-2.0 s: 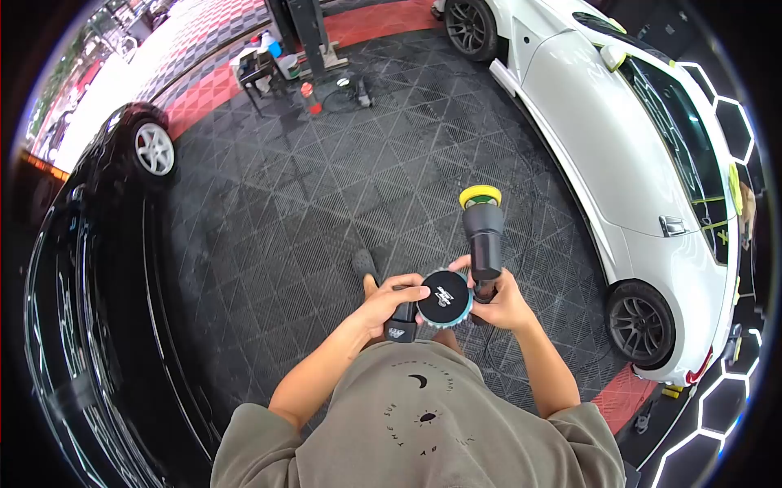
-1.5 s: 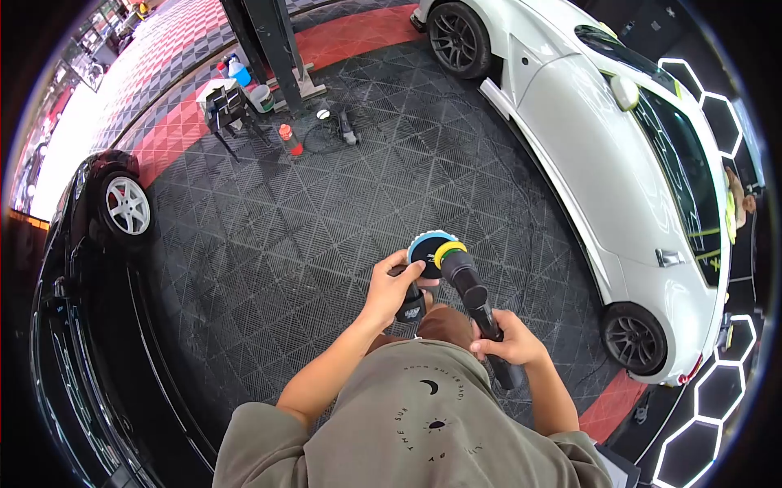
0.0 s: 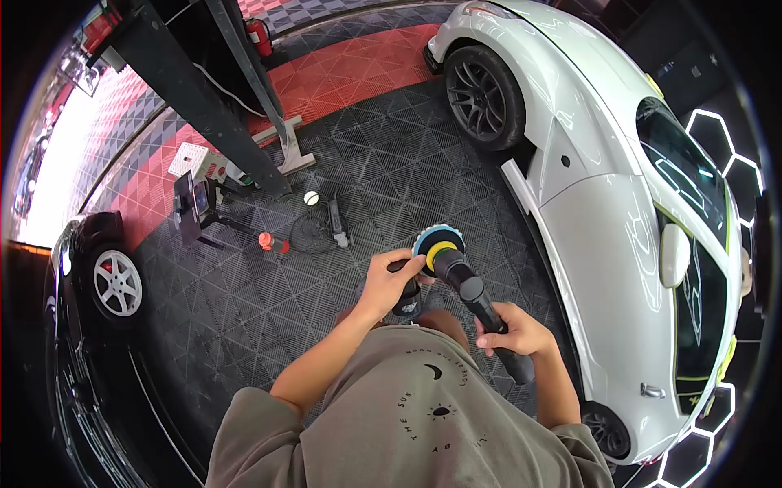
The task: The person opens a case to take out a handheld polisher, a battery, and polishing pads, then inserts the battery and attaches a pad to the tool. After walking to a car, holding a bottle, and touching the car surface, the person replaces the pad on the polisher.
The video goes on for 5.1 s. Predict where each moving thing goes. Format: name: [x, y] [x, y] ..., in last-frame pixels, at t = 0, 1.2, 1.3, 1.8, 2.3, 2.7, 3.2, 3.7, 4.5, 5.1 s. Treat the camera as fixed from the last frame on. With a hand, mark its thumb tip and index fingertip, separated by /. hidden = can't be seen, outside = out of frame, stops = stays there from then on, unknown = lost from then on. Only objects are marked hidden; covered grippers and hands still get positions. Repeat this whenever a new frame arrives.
black cordless polisher: [481, 307] [513, 271] [516, 270] [511, 268] [522, 255] [494, 252] [468, 219] [473, 127] [497, 3] outside
blue polishing pad: [437, 248] [471, 218] [470, 218] [463, 215] [473, 193] [440, 196] [392, 168] [425, 90] outside outside
black battery pack: [406, 295] [437, 262] [437, 263] [438, 264] [431, 247] [406, 271] [352, 238] [401, 148] [452, 27] outside
left hand: [422, 255]/[429, 260] [453, 232]/[456, 227] [451, 232]/[456, 227] [443, 232]/[450, 229] [420, 192]/[449, 199] [422, 231]/[438, 219] [371, 202]/[381, 164] [414, 122]/[415, 103] [463, 19]/[466, 30] outside
right hand: [476, 340]/[483, 332] [517, 298]/[515, 293] [519, 298]/[517, 293] [517, 295]/[515, 288] [522, 289]/[524, 281] [495, 288]/[497, 280] [464, 250]/[467, 244] [469, 139]/[470, 140] outside outside

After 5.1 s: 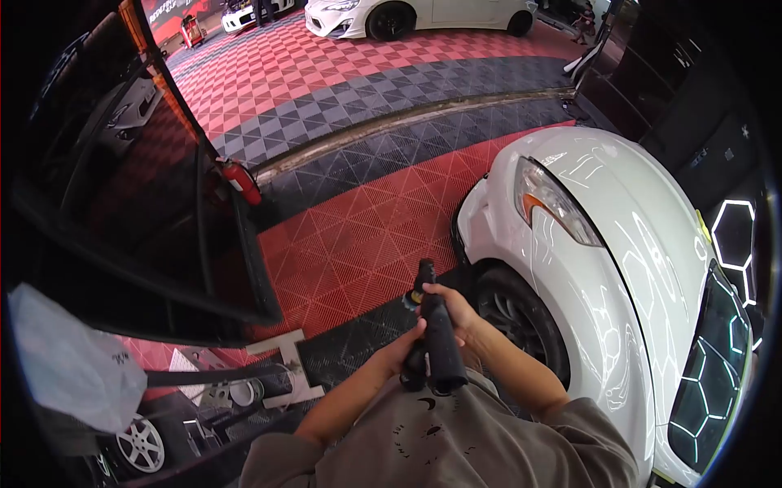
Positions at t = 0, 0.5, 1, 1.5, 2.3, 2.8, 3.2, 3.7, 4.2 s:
black cordless polisher: [437, 327] [421, 148] [426, 89] [397, 39] [453, 36] [484, 29] [517, 27] [552, 35] [574, 48]
blue polishing pad: [413, 299] [395, 122] [399, 81] [366, 36] [442, 33] [474, 25] [507, 19] [544, 27] [570, 44]
black battery pack: [413, 366] [415, 166] [423, 100] [408, 49] [478, 22] [498, 23] [529, 33] [563, 43] [575, 52]
left hand: [423, 315]/[460, 334] [410, 139]/[439, 147] [427, 84]/[437, 91] [409, 38]/[412, 43] [451, 32]/[455, 35] [484, 28]/[487, 30] [517, 26]/[520, 31] [553, 34]/[555, 39] [574, 48]/[576, 50]
right hand: [428, 279]/[422, 294] [401, 128]/[398, 138] [436, 88]/[427, 93] [404, 48]/[408, 55] [476, 23]/[480, 21] [499, 22]/[499, 25] [534, 33]/[529, 34] [565, 42]/[561, 44] [585, 42]/[591, 46]

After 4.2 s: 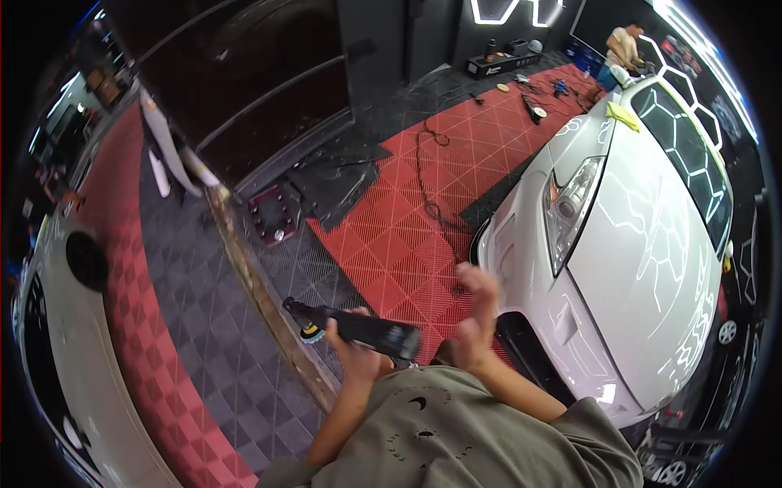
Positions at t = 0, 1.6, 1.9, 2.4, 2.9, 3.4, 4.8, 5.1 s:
black cordless polisher: [348, 327] hidden [502, 126] [535, 124] [551, 105] [562, 115] [560, 96] [565, 94]
blue polishing pad: [312, 334] hidden [490, 115] [522, 113] [542, 96] hidden [568, 98] [577, 99]
left hand: [334, 318]/[353, 310] [402, 43]/[404, 50] [440, 79]/[437, 88] [502, 51]/[500, 53] [521, 54]/[518, 55] [514, 57]/[516, 61] [569, 95]/[571, 97] [559, 96]/[558, 95]
right hand: [445, 321]/[457, 271] [487, 155]/[490, 156] [493, 103]/[495, 106] [535, 102]/[536, 107] [551, 86]/[552, 89] [562, 98]/[561, 103] [563, 86]/[562, 89] [570, 86]/[567, 89]

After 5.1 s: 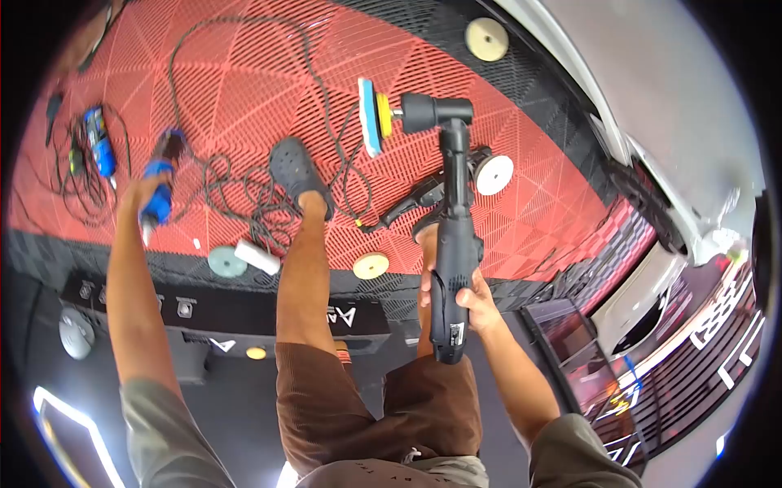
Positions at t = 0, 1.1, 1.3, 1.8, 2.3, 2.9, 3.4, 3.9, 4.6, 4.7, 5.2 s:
black cordless polisher: [456, 232] [507, 230] [469, 196] [390, 144] stops
blue polishing pad: [369, 117] [490, 151] [477, 132] [428, 93] stops
blue Supra Max compound bottle: [160, 181] [358, 225] [349, 230] [311, 223] [386, 446] hidden hidden hidden hidden hidden hidden
left hand: [162, 176]/[150, 180] [356, 220]/[375, 228] [343, 225]/[376, 226] [291, 240]/[349, 222] outside unknown
right hand: [457, 290]/[436, 262] [511, 252]/[497, 245] [465, 213]/[477, 199] [402, 166]/[418, 147] [541, 299]/[539, 278] [655, 387]/[658, 363] [584, 430]/[587, 410] [581, 386]/[578, 377] [661, 431]/[667, 421] [671, 462]/[683, 454] unknown

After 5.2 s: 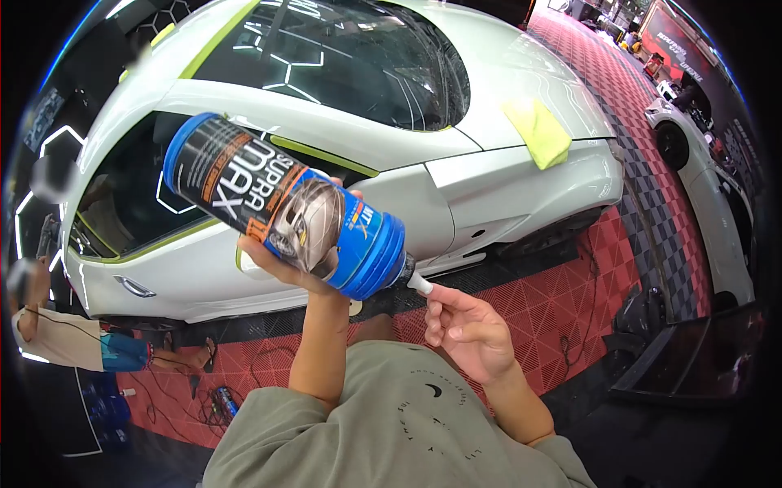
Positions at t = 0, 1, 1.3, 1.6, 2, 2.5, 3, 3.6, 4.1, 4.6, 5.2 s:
blue Supra Max compound bottle: [287, 207] [307, 282] [297, 428] [270, 410] [224, 379] [186, 342] [194, 353] [204, 375] [212, 388] [212, 407] [192, 364]
left hand: [232, 246]/[296, 168] [304, 351]/[284, 237] [299, 466]/[258, 409] [265, 437]/[240, 403] [210, 381]/[205, 361] [176, 338]/[175, 314] [181, 353]/[178, 333] [191, 375]/[186, 353] [198, 390]/[191, 372] [201, 412]/[192, 391] [181, 362]/[178, 339]
right hand: [456, 334]/[426, 288] [515, 194]/[483, 186] [470, 194]/[443, 194] [413, 162]/[391, 160] [410, 162]/[398, 153] [470, 149]/[464, 131] [446, 154]/[450, 133] [404, 187]/[396, 153] [387, 168]/[360, 153] [457, 130]/[454, 112] [462, 153]/[459, 135]

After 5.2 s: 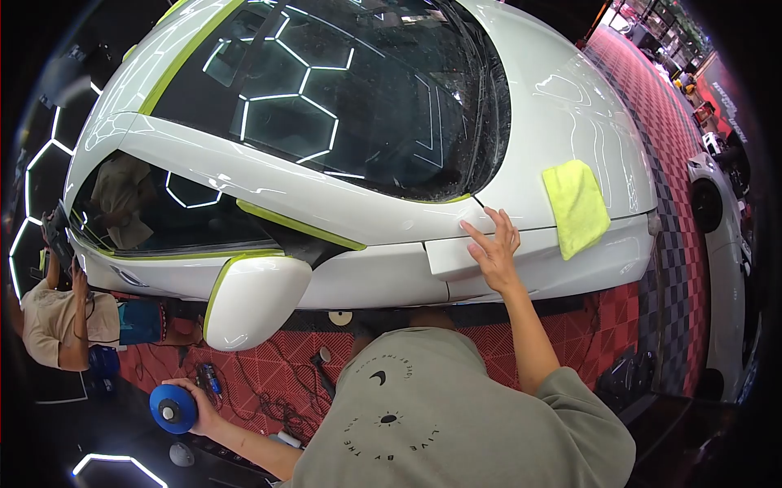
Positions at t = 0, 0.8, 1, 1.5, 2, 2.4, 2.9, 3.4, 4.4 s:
blue Supra Max compound bottle: [174, 407] [174, 408] [176, 408] [183, 418] [198, 423] [208, 424] [208, 429] [189, 435] [162, 403]
left hand: [164, 407]/[161, 383] [166, 408]/[162, 388] [166, 408]/[163, 389] [172, 421]/[167, 403] [188, 432]/[181, 414] [199, 434]/[192, 419] [197, 433]/[193, 420] [181, 444]/[172, 425] [185, 449]/[144, 374]
right hand: [470, 245]/[474, 217] [447, 270]/[456, 236] [429, 264]/[442, 228] [378, 249]/[381, 202] [279, 234]/[249, 204] [269, 223]/[237, 201] [316, 234]/[285, 210] [297, 195]/[271, 160] [287, 342]/[253, 328]

